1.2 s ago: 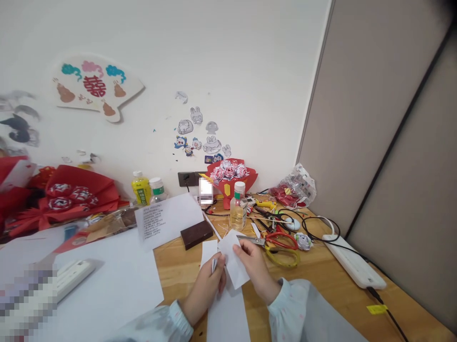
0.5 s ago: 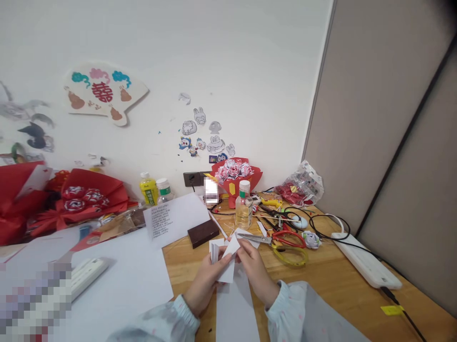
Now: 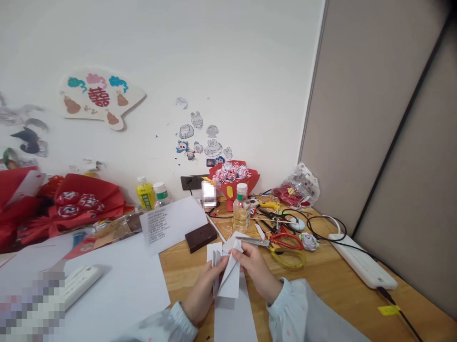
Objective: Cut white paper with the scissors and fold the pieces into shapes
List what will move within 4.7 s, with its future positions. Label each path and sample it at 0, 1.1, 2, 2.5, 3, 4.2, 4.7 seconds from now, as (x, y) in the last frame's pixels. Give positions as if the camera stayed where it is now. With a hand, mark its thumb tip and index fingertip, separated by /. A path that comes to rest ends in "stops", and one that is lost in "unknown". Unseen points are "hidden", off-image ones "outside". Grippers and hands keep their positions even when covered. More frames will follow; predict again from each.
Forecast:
creased white paper piece: (230, 274) (229, 276) (229, 283) (233, 269) (234, 263) (235, 259) (236, 264)
small narrow folded white paper: (216, 258) (218, 265) (219, 268) (222, 267) (221, 264) (221, 266) (216, 265)
left hand: (229, 255)/(236, 261) (237, 261)/(231, 278) (235, 261)/(225, 279) (234, 264)/(227, 278) (235, 262)/(228, 275) (236, 266)/(229, 276) (230, 260)/(229, 277)
right hand: (231, 249)/(230, 254) (230, 254)/(231, 262) (231, 252)/(235, 267) (238, 245)/(244, 258) (237, 244)/(239, 253) (239, 245)/(240, 254) (241, 245)/(241, 253)

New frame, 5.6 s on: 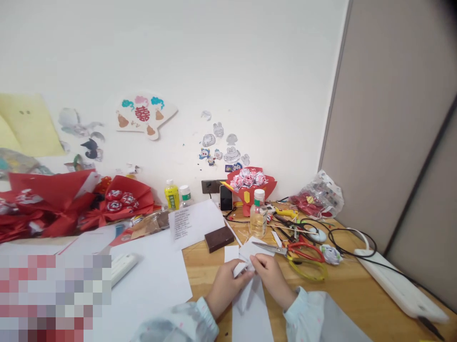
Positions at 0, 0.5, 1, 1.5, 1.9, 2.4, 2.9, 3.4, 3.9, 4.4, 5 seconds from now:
creased white paper piece: (246, 279) (248, 278) (250, 278) (255, 287) (252, 284) (252, 285) (251, 289) (252, 290) (252, 286) (253, 283) (248, 275)
small narrow folded white paper: (239, 269) (235, 264) (234, 262) (236, 263) (230, 256) (231, 258) (233, 261) (234, 261) (236, 261) (231, 259) (236, 263)
left hand: (251, 272)/(250, 273) (248, 260)/(243, 276) (250, 261)/(246, 267) (250, 262)/(244, 272) (243, 255)/(243, 269) (245, 257)/(243, 269) (244, 258)/(241, 270) (246, 260)/(243, 270) (246, 260)/(244, 268) (245, 259)/(241, 271) (246, 264)/(244, 273)
right hand: (249, 256)/(261, 271) (252, 252)/(254, 265) (252, 261)/(246, 257) (253, 259)/(251, 266) (247, 268)/(240, 264) (247, 264)/(248, 264) (245, 264)/(250, 272) (246, 264)/(252, 272) (249, 264)/(251, 272) (249, 265)/(250, 272) (249, 263)/(246, 267)

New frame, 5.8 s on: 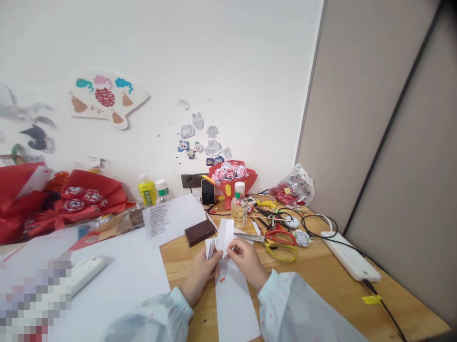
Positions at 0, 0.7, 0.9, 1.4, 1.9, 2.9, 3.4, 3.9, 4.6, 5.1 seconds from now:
creased white paper piece: (225, 237) (226, 238) (227, 239) (226, 238) (227, 266) (228, 273) (232, 274) (231, 273) (232, 271) (232, 269)
right hand: (229, 250)/(228, 253) (230, 251)/(226, 246) (230, 252)/(226, 245) (229, 252)/(226, 241) (230, 252)/(224, 241) (226, 253)/(228, 263) (226, 255)/(227, 260) (227, 255)/(231, 264) (227, 256)/(231, 261) (229, 253)/(230, 258)

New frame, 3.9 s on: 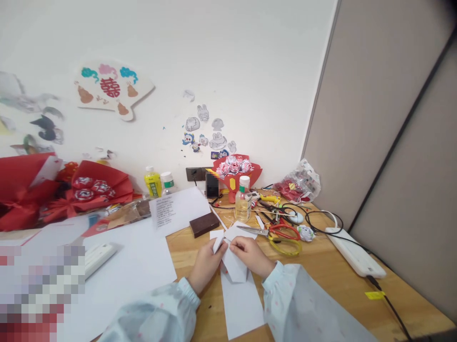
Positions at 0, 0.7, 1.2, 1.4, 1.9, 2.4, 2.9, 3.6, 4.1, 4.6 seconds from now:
creased white paper piece: (234, 263) (235, 262) (235, 259) (233, 261) (233, 264) (234, 266) (233, 264) (229, 232) stops
small narrow folded white paper: (218, 243) (216, 241) (216, 241) (216, 242) (218, 244) (218, 246) (219, 246) (209, 237) (213, 238) (216, 242)
right hand: (230, 246)/(234, 254) (230, 247)/(233, 252) (232, 244)/(233, 249) (230, 247)/(230, 252) (230, 247)/(232, 256) (231, 249)/(233, 254) (231, 248)/(233, 254) (229, 250)/(223, 248) (228, 246)/(230, 248) (229, 246)/(231, 244)

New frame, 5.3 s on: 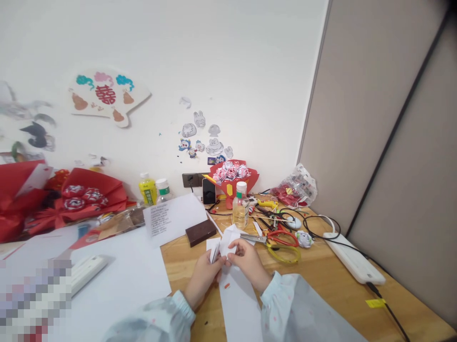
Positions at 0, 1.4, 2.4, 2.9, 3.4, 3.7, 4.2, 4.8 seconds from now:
creased white paper piece: (228, 241) (230, 248) (230, 256) (231, 254) (229, 256) (230, 260) (229, 262) (228, 258)
small narrow folded white paper: (214, 253) (204, 244) (210, 248) (208, 245) (208, 244) (212, 249) (215, 253) (210, 250)
left hand: (229, 255)/(226, 262) (221, 246)/(223, 246) (225, 251)/(223, 256) (224, 248)/(221, 258) (222, 247)/(219, 257) (226, 251)/(220, 260) (227, 255)/(222, 264) (226, 252)/(217, 262)
right hand: (230, 256)/(230, 249) (237, 243)/(232, 241) (234, 250)/(233, 254) (235, 248)/(235, 255) (236, 250)/(230, 251) (232, 255)/(229, 257) (227, 259)/(229, 264) (235, 248)/(237, 256)

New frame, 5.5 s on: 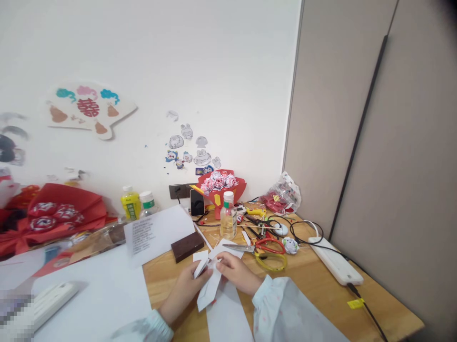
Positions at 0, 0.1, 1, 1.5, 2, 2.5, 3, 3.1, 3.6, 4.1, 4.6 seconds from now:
creased white paper piece: (210, 285) (208, 278) (212, 260) (215, 266) (216, 272) (215, 271) (216, 269) (217, 266) (217, 267) (217, 272) (219, 273)
small narrow folded white paper: (201, 268) (196, 265) (189, 258) (192, 260) (198, 267) (200, 267) (197, 263) (196, 262) (195, 265) (200, 270) (197, 269)
left hand: (215, 268)/(210, 276) (212, 264)/(207, 272) (206, 259)/(209, 254) (208, 259)/(206, 267) (214, 265)/(211, 272) (213, 264)/(209, 279) unknown
right hand: (214, 268)/(212, 266) (213, 270)/(213, 264) (223, 259)/(216, 256) (221, 265)/(214, 262) (217, 265)/(220, 278) (215, 268)/(219, 277) (222, 266)/(220, 266) (223, 264)/(220, 265) (223, 258)/(221, 266) (217, 266)/(220, 274) (221, 267)/(222, 272)

